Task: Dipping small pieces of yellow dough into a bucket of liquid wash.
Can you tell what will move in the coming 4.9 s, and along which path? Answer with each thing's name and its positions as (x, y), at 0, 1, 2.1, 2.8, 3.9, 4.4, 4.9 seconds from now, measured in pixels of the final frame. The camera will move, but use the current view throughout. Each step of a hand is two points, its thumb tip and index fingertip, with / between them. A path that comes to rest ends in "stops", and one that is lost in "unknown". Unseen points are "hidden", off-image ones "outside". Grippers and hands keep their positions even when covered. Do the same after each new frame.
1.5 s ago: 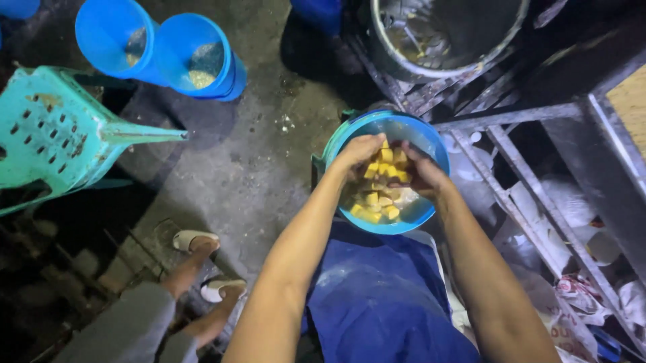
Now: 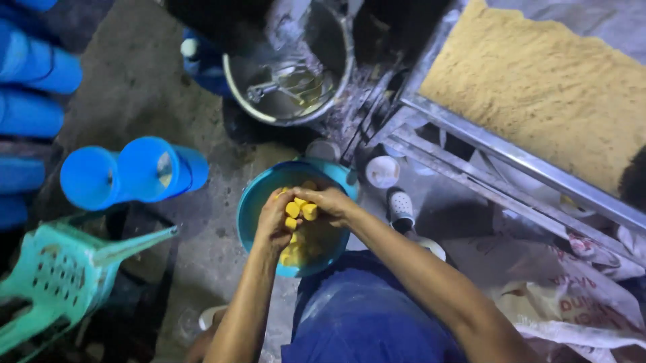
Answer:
handful of yellow dough pieces: (300, 210) (504, 71) (504, 71) (504, 71) (504, 71) (504, 71) hidden
handful of yellow dough pieces: hidden hidden (298, 205) (288, 196) (299, 214) (377, 150) hidden
left hand: (297, 187)/(293, 187) (285, 204)/(273, 198) (287, 185)/(295, 189) (278, 184)/(284, 197) (296, 192)/(298, 193) (373, 130)/(378, 126) (370, 123)/(383, 103)
right hand: (291, 190)/(299, 191) (318, 227)/(324, 216) (297, 179)/(298, 181) (288, 177)/(290, 182) (292, 186)/(298, 191) (385, 129)/(382, 130) (484, 90)/(464, 100)

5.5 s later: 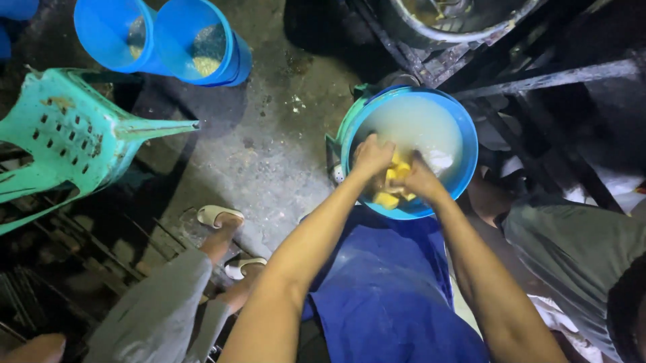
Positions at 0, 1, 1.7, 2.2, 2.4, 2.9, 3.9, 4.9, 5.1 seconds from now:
handful of yellow dough pieces: (396, 173) (394, 161) (391, 166) (396, 164) (402, 152) (406, 160) (391, 174) (394, 170) (397, 176)
left hand: (394, 145)/(381, 140) (391, 140)/(386, 138) (389, 143)/(383, 138) (393, 129)/(387, 133) (412, 117)/(399, 127) (415, 112)/(397, 135) (385, 134)/(376, 137) (391, 134)/(392, 137) (403, 130)/(396, 132)
right hand: (387, 182)/(402, 159) (421, 159)/(435, 145) (415, 142)/(439, 126) (429, 115)/(418, 128) (437, 124)/(425, 122) (433, 125)/(420, 135) (411, 147)/(426, 123) (401, 155)/(409, 142) (398, 147)/(408, 140)

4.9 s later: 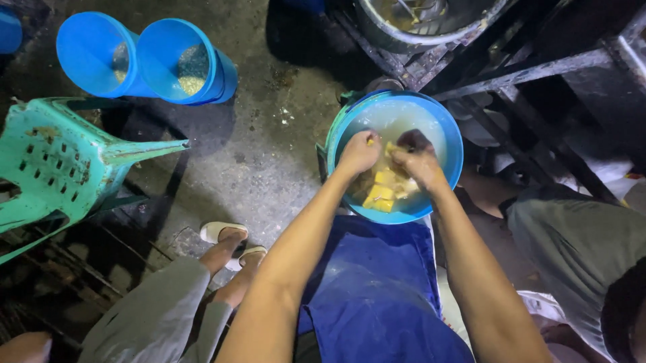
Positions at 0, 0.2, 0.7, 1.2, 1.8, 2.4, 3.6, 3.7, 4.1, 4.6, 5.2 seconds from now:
handful of yellow dough pieces: (385, 173) (388, 179) (387, 178) (389, 167) (382, 162) (389, 168) (383, 145) (384, 144) (378, 157) (384, 175) (382, 165)
left hand: (378, 138)/(380, 141) (389, 133)/(383, 136) (377, 146)/(363, 133) (379, 133)/(373, 150) (390, 133)/(380, 143) (403, 137)/(398, 137) (391, 147)/(384, 146) (393, 148)/(385, 141) (377, 139)/(373, 131) (363, 143)/(361, 148) (380, 133)/(371, 144)
right hand: (389, 158)/(397, 145) (386, 150)/(395, 143) (412, 141)/(428, 130) (416, 145)/(397, 147) (376, 147)/(395, 123) (395, 150)/(402, 131) (380, 159)/(386, 146) (381, 158)/(389, 152) (389, 148)/(394, 143) (401, 132)/(397, 129) (386, 138)/(391, 132)

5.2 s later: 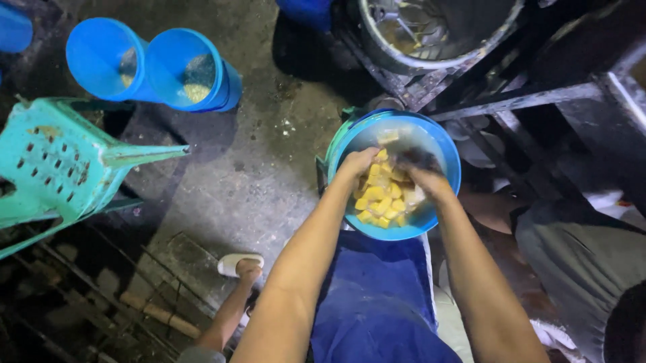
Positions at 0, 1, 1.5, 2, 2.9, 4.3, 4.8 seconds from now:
handful of yellow dough pieces: (383, 182) (391, 171) (394, 204) (384, 177) (384, 178) (387, 162) (388, 198)
left hand: (382, 150)/(373, 161) (388, 163)/(386, 160) (402, 167)/(407, 149) (385, 157)/(385, 151) (386, 156)/(370, 162) (395, 167)/(390, 157) (372, 172)/(361, 165)
right hand: (388, 156)/(393, 150) (405, 169)/(411, 154) (422, 171)/(419, 169) (411, 158)/(421, 153) (392, 164)/(384, 163) (384, 165)/(397, 164) (397, 174)/(405, 184)

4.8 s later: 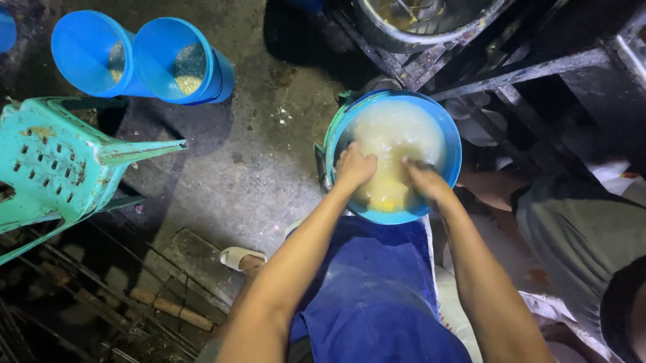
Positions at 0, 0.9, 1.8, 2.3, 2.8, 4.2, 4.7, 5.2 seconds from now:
handful of yellow dough pieces: (388, 182) (386, 170) (376, 161) (376, 163) (388, 191) (369, 151) (371, 157) (389, 150)
left hand: (371, 156)/(359, 149) (386, 157)/(376, 153) (383, 165)/(375, 155) (379, 161)/(378, 158) (377, 150)/(375, 149) (370, 148)/(362, 145) (370, 150)/(364, 136) (362, 127)/(358, 138)
right hand: (396, 155)/(405, 167) (386, 162)/(398, 145) (393, 166)/(396, 157) (394, 159)/(403, 151) (400, 189)/(406, 180) (382, 144)/(400, 127) (408, 154)/(408, 137) (400, 117)/(396, 111)

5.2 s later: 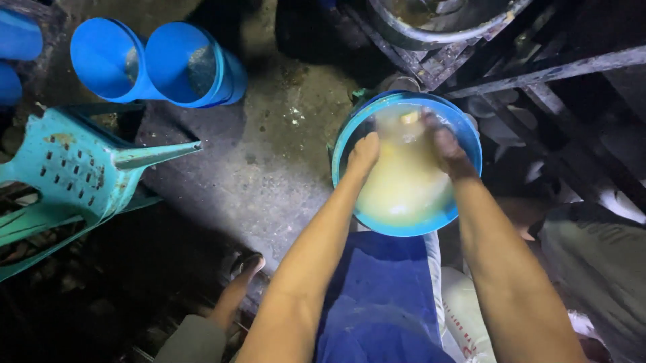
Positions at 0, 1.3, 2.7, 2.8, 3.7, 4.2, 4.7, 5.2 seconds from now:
handful of yellow dough pieces: (404, 156) (400, 182) (398, 181) (400, 176) (402, 177) (406, 160) stops
left hand: (375, 133)/(371, 143) (391, 161)/(383, 161) (382, 134)/(379, 147) (386, 133)/(383, 145) (391, 143)/(381, 160) (398, 127)/(398, 147) (395, 134)/(404, 146) (397, 137)/(406, 147)
right hand: (416, 123)/(412, 116) (414, 178)/(421, 156) (407, 129)/(399, 122) (413, 129)/(406, 122) (421, 160)/(415, 142) (414, 125)/(405, 138) (400, 132)/(405, 146) (400, 130)/(400, 150)

